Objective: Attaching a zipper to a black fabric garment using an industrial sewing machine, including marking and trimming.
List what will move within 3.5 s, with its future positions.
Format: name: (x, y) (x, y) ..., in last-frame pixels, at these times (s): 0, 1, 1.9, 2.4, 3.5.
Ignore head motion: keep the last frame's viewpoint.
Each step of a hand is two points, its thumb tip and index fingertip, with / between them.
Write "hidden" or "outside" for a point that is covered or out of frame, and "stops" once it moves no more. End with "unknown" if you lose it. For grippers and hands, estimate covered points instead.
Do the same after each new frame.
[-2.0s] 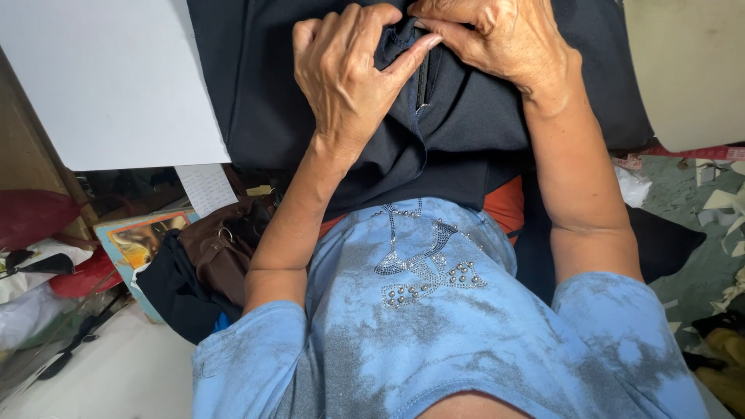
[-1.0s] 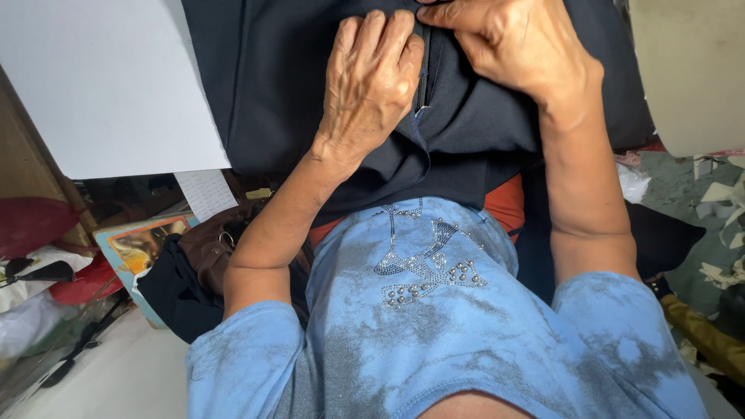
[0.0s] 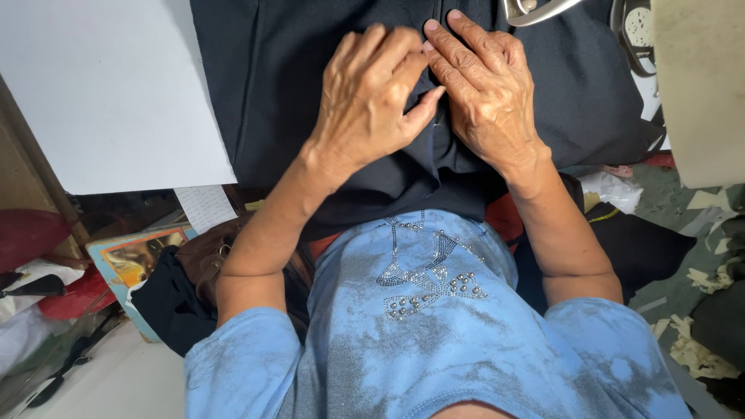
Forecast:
black fabric garment with zipper: (433, 126) (425, 122) (425, 116) (429, 112) (427, 96)
left hand: (440, 86)/(422, 55) (445, 81)/(429, 7) (429, 96)/(423, 18) (431, 90)/(424, 15) (429, 60)/outside
right hand: (441, 64)/(424, 43) (434, 64)/(423, 47) (440, 60)/(421, 45) (444, 53)/(423, 40) (459, 18)/outside

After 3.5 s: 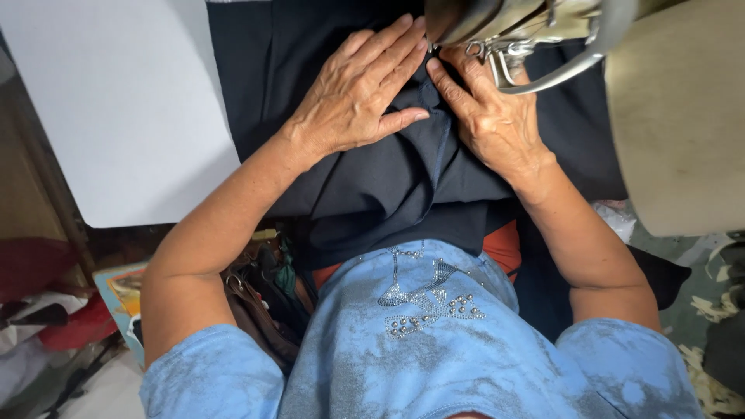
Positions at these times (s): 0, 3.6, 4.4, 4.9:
black fabric garment with zipper: (428, 142) (431, 165) stops
left hand: (430, 110)/(425, 38) (438, 91)/(410, 86) (425, 85)/(422, 102) (413, 85)/(417, 111)
right hand: (457, 77)/(431, 58) (427, 81)/(431, 71) unknown

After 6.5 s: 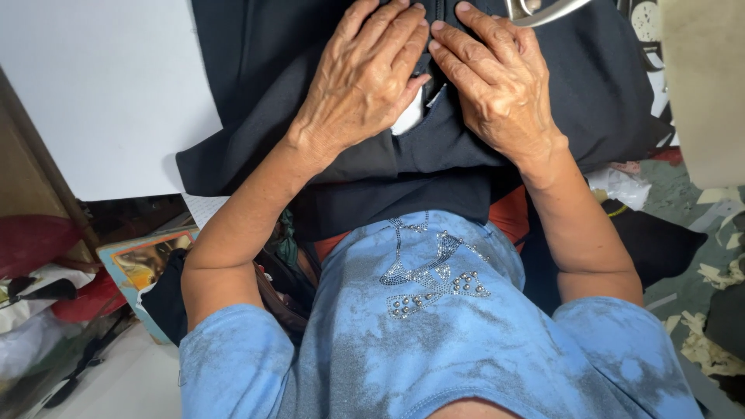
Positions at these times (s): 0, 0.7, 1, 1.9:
black fabric garment with zipper: (431, 122) (433, 110) stops
left hand: (432, 71)/(423, 20) (439, 70)/(427, 11) (440, 51)/outside (246, 190)/(221, 180)
right hand: (450, 52)/(432, 41) (454, 34)/(435, 25) (462, 17)/outside (479, 12)/outside

